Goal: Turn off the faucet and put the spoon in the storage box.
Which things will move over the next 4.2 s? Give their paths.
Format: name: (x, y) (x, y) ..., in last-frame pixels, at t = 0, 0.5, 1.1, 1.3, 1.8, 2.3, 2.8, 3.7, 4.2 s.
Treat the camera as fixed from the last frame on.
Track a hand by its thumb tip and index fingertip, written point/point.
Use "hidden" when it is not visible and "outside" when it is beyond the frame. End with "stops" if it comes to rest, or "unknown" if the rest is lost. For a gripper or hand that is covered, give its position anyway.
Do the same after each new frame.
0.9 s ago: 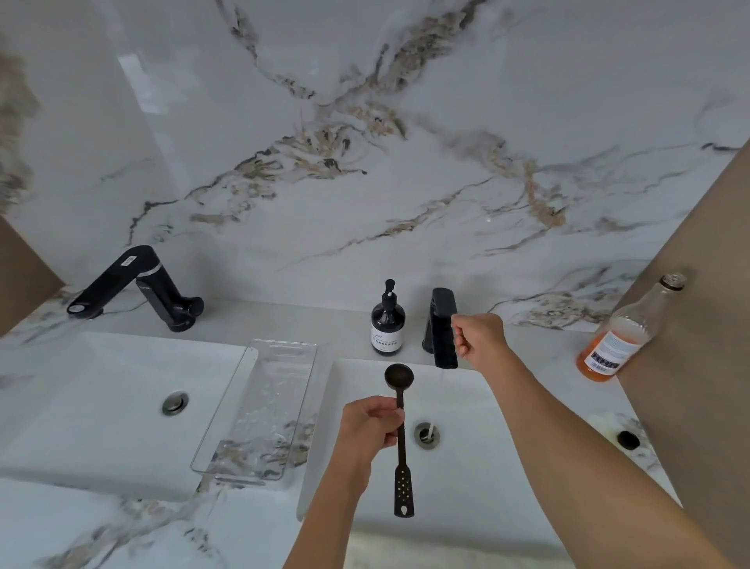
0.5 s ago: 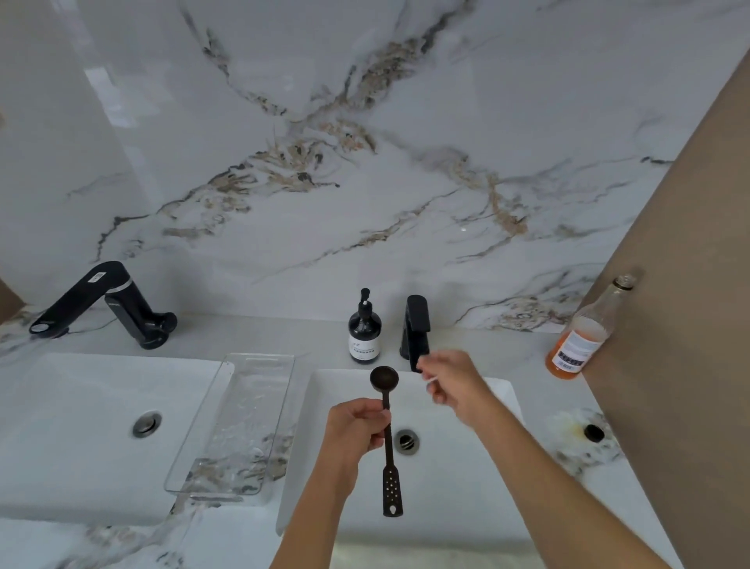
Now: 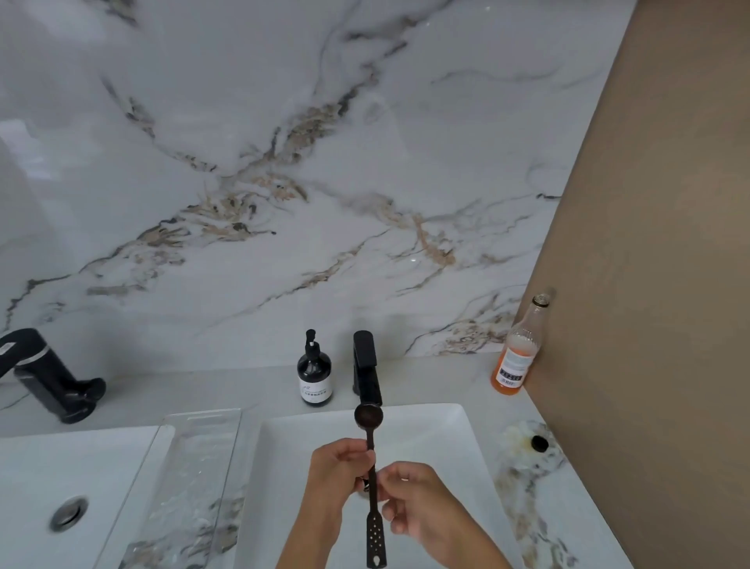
dark brown long-handled spoon: (373, 485) (381, 486) (392, 482) (394, 479) (390, 487) (389, 474) (320, 475) (179, 493) (186, 506)
left hand: (370, 460)/(372, 456) (384, 461)/(379, 457) (390, 457)/(388, 451) (385, 458)/(394, 448) (380, 466)/(392, 455) (386, 452)/(385, 450) (313, 454)/(314, 450) (176, 476)/(182, 468) (177, 491)/(188, 488)
right hand: (378, 476)/(372, 489) (379, 485)/(371, 495) (389, 482)/(387, 492) (388, 482)/(395, 492) (383, 490)/(393, 499) (392, 480)/(391, 485) (322, 482)/(323, 480) (192, 492)/(179, 496) (200, 506)/(190, 513)

